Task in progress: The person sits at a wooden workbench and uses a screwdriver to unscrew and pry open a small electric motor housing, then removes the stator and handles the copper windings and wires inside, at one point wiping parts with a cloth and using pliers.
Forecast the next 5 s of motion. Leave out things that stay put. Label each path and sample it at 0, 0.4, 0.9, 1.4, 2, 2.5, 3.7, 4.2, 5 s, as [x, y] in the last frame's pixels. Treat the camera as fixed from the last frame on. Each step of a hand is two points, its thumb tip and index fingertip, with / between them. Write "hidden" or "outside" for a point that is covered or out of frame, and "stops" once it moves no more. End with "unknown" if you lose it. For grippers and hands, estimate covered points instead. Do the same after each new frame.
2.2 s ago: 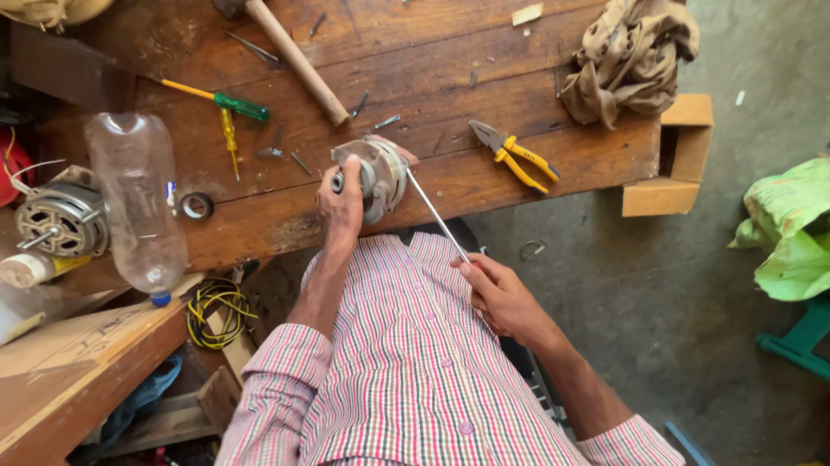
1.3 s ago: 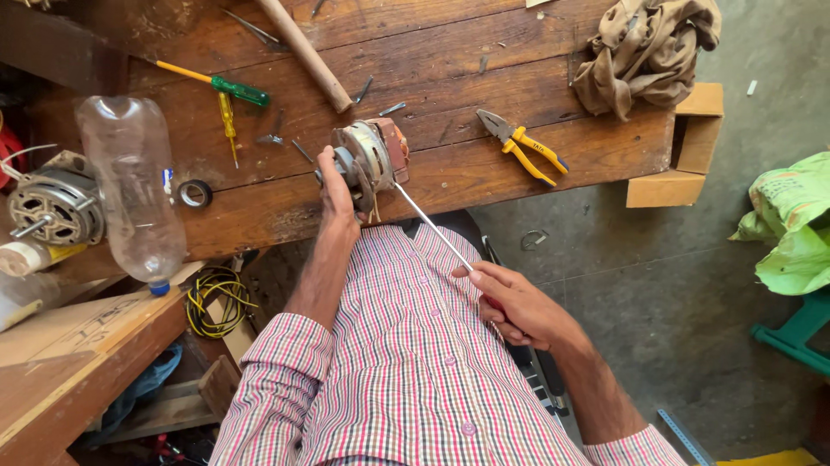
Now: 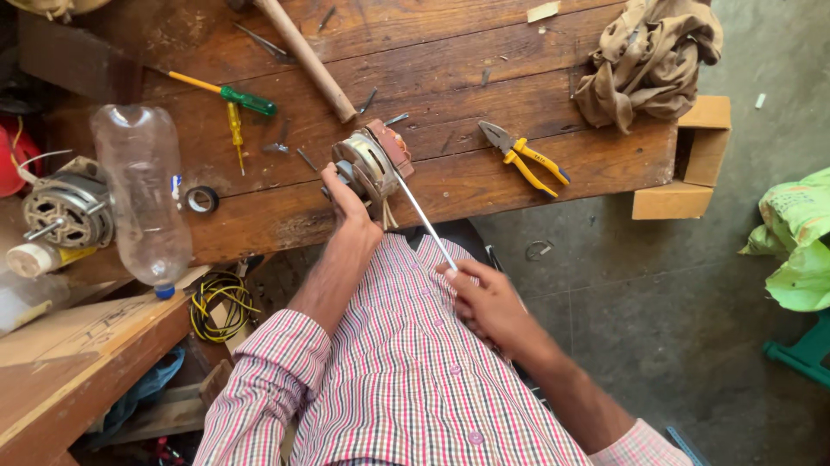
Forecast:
small electric motor with copper windings: [370, 166] [368, 170] [372, 172] [369, 201] [371, 211] [372, 206] [364, 204] [367, 199] [345, 182]
long red-handled screwdriver: [444, 252] [472, 241] [476, 225] [479, 245] [489, 235] [490, 221] [469, 227] [475, 248] [455, 246]
left hand: [324, 158]/[358, 155] [328, 156]/[360, 156] [343, 157]/[344, 157] [382, 225]/[355, 180] [384, 239]/[359, 195] [383, 232]/[363, 185] [370, 216]/[355, 176] [370, 203]/[353, 168] [339, 167]/[326, 149]
right hand: [449, 276]/[435, 274] [488, 255]/[468, 263] [490, 242]/[469, 246] [496, 266]/[481, 267] [508, 242]/[491, 251] [507, 226]/[493, 239] [487, 231]/[471, 246] [493, 250]/[468, 265] [476, 241]/[446, 255]

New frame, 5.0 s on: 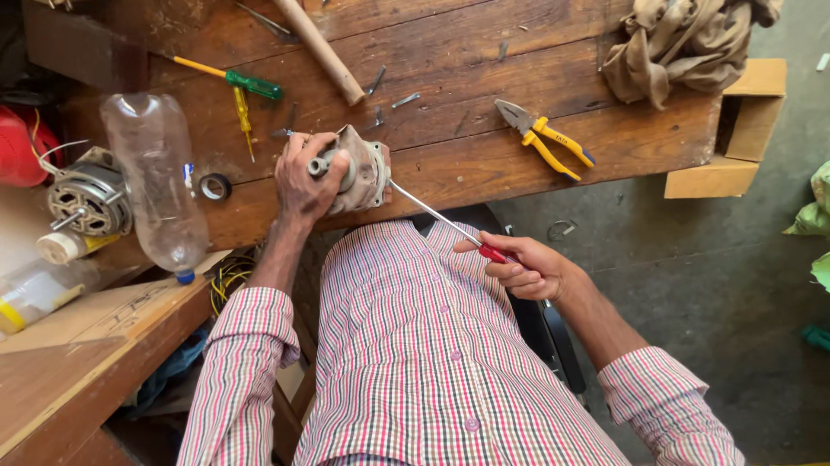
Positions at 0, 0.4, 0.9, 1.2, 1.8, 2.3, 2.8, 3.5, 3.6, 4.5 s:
small electric motor with copper windings: [353, 172] [363, 172] [380, 152] [379, 146] [372, 139] [381, 136] [376, 139] stops
long red-handled screwdriver: [467, 238] [465, 247] [474, 241] [464, 244] [424, 221] [457, 252] [464, 249] [460, 249] [464, 249] [468, 238]
left hand: [345, 157]/[333, 138] [357, 161]/[337, 145] [362, 138]/[344, 129] [351, 124]/[351, 122] [330, 115]/[352, 120] [333, 123]/[372, 135] [333, 140]/[376, 146] stops
right hand: [489, 233]/[458, 247] [486, 250]/[455, 259] [498, 250]/[466, 260] [480, 250]/[453, 252] [429, 233]/[410, 246] [465, 261]/[441, 273] [469, 258]/[447, 266] [468, 257]/[444, 266] [471, 256]/[447, 264] [477, 246]/[456, 252]

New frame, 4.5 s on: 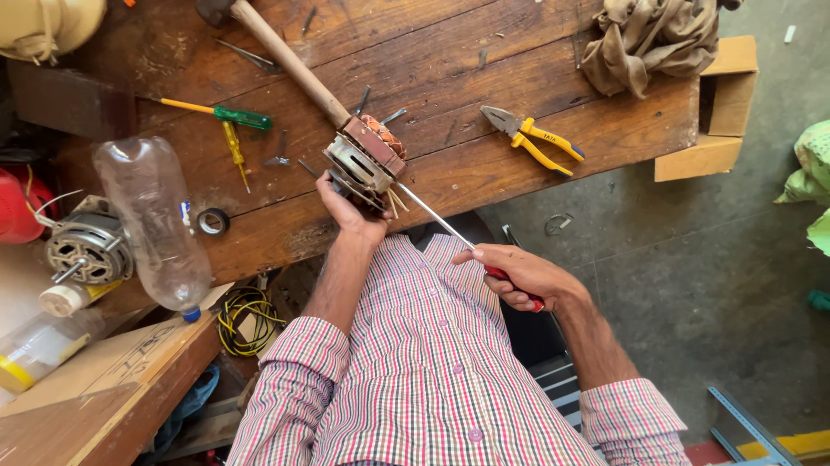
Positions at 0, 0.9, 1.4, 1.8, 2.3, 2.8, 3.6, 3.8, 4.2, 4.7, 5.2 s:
small electric motor with copper windings: [364, 163] [364, 166] [366, 158] [418, 128] [458, 157] [448, 137] [428, 128] [431, 123] [432, 90] [430, 75] [401, 83]
long red-handled screwdriver: [468, 245] [433, 259] [465, 260] [518, 260] [542, 240] [553, 207] [534, 219] [536, 225] [511, 198] [531, 211] [503, 198]
left hand: [320, 164]/[364, 166] [323, 175]/[372, 156] [349, 139]/[331, 143] [439, 137]/[417, 92] [435, 203]/[478, 162] [433, 198]/[471, 151] [403, 177]/[447, 134] [406, 181]/[455, 137] [427, 141]/[457, 93] [443, 79]/[412, 29] [374, 38]/[376, 64]
right hand: [478, 252]/[457, 260] [435, 267]/[418, 278] [472, 272]/[452, 277] [523, 273]/[501, 275] [556, 252]/[525, 260] [565, 209]/[533, 228] [549, 221]/[515, 238] [552, 225]/[516, 243] [523, 211]/[496, 223] [543, 221]/[514, 233] [518, 207]/[484, 219]

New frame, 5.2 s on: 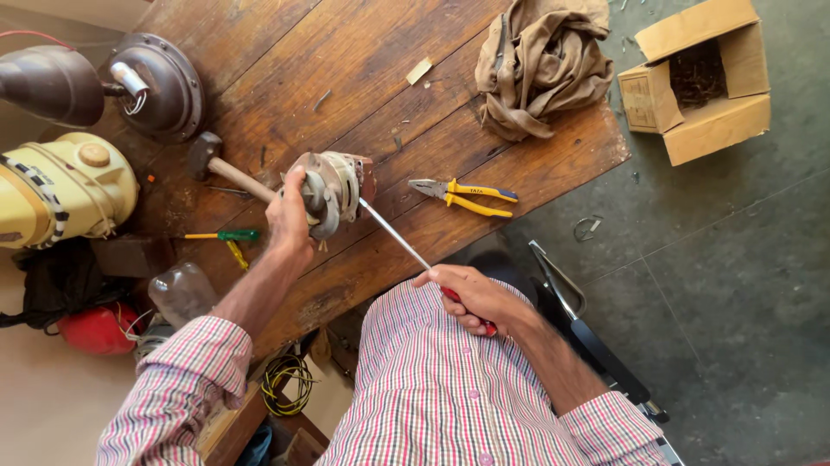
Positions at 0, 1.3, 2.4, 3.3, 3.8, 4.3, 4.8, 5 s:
small electric motor with copper windings: [332, 189] [336, 173] [390, 212] [378, 230] [379, 229] [379, 226] stops
long red-handled screwdriver: [427, 267] [392, 265] [450, 256] [472, 298] [464, 295] [426, 311] [469, 298] [468, 292]
left hand: [296, 169]/[310, 180] [293, 167]/[329, 167] [353, 205]/[386, 201] [337, 229]/[381, 228] [338, 231]/[384, 227] [339, 235]/[374, 234] stops
right hand: [437, 274]/[418, 287] [393, 271]/[378, 284] [455, 266]/[457, 296] [480, 302]/[487, 331] [466, 296]/[465, 322] [429, 316]/[428, 335] [474, 306]/[478, 329] [473, 301]/[477, 327]

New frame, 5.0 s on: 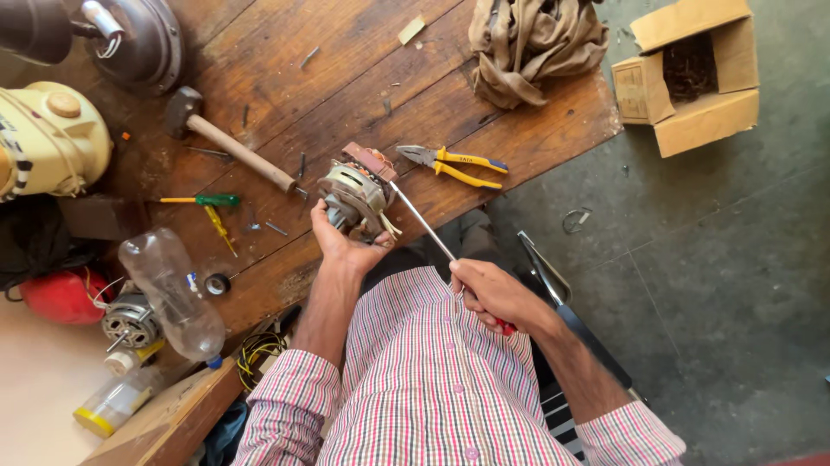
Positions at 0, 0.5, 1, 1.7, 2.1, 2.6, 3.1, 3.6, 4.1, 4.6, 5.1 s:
small electric motor with copper windings: [358, 190] [358, 203] [370, 203] [375, 208] [374, 202] [375, 197] [382, 191] [356, 165] [358, 174] [373, 194] [370, 198]
long red-handled screwdriver: [451, 258] [427, 244] [414, 234] [462, 260] [464, 256] [449, 253] [422, 233] [445, 254] [436, 254] [415, 216] [465, 260]
left hand: [318, 199]/[355, 194] [320, 211]/[361, 210] [335, 210]/[370, 204] [339, 218]/[369, 230] [409, 222]/[341, 177] [400, 219]/[333, 178] [411, 201]/[345, 169] [358, 158]/[303, 159] [366, 177]/[310, 166] [331, 170]/[382, 211] [359, 205]/[345, 211]
right hand: [457, 267]/[460, 294] [430, 253]/[436, 265] [419, 243]/[406, 264] [470, 284]/[464, 247] [470, 275]/[466, 239] [445, 267]/[441, 231] [410, 241]/[409, 218] [453, 276]/[450, 246] [446, 270]/[429, 251] [404, 234]/[402, 205] [474, 292]/[464, 255]

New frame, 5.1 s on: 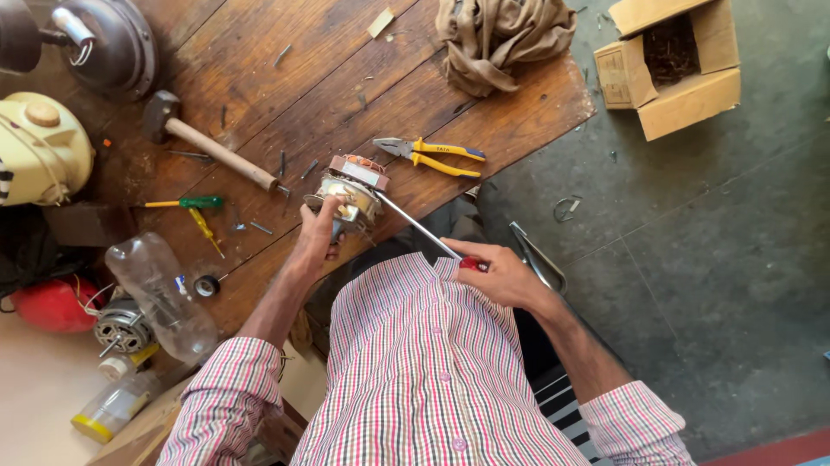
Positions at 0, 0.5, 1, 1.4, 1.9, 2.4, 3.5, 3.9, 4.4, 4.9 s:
small electric motor with copper windings: [350, 192] [347, 193] [350, 191] [354, 184] [341, 181] [339, 178] [339, 189] [335, 185] [334, 201] [327, 202]
long red-handled screwdriver: [445, 247] [423, 237] [419, 234] [412, 232] [425, 245] [405, 230] [421, 249] [426, 249] [405, 233] [379, 246]
left hand: [339, 198]/[326, 206] [338, 202]/[323, 199] [340, 200]/[317, 192] [356, 186]/[316, 184] [323, 179]/[319, 202] [316, 182]/[339, 205] [312, 208]/[344, 227] [319, 199]/[308, 198] [328, 212]/[299, 208] [323, 211]/[287, 206]
right hand: [455, 278]/[444, 243] [445, 274]/[433, 238] [432, 264]/[423, 226] [421, 267]/[422, 228] [437, 283]/[434, 244] [406, 266]/[408, 223] [424, 275]/[413, 240] [436, 277]/[428, 241] [421, 262]/[403, 226] [388, 278]/[386, 242]

